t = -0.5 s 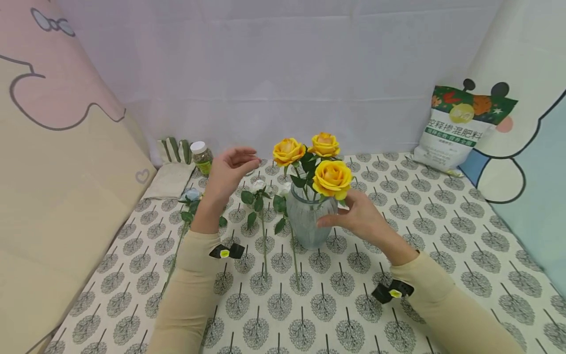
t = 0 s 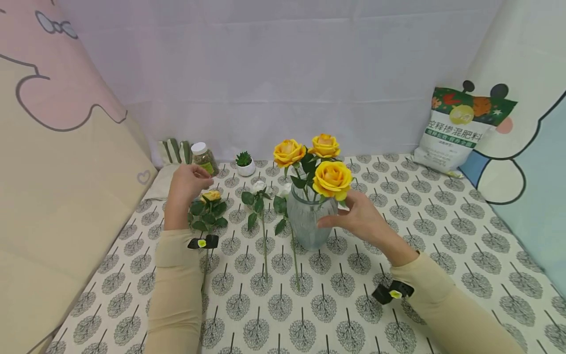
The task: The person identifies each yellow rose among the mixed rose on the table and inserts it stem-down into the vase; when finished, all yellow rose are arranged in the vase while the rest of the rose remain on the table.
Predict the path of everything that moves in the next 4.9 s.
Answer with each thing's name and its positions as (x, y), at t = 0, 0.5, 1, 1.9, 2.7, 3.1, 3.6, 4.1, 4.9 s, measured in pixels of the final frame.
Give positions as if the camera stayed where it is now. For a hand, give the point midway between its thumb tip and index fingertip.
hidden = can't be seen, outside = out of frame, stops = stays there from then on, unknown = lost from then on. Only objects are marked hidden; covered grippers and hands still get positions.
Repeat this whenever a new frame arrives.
yellow rose with leafy stem: (210, 211) (212, 211) (212, 210) (208, 192) (196, 176) (189, 170) (185, 161) (175, 151) (171, 150)
left hand: (210, 181) (210, 207) (208, 207) (207, 183) (193, 163) (183, 157) (173, 148) (157, 139) (152, 140)

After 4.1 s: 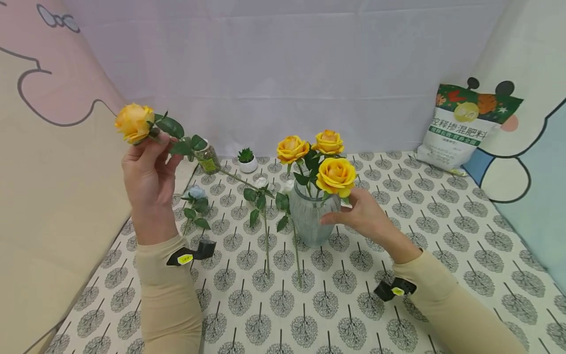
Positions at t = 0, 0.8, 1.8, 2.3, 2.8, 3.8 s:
yellow rose with leafy stem: (179, 147) (175, 146) (241, 157) (255, 159) (268, 157) (285, 162)
left hand: (160, 134) (155, 136) (227, 148) (241, 146) (255, 148) (283, 160)

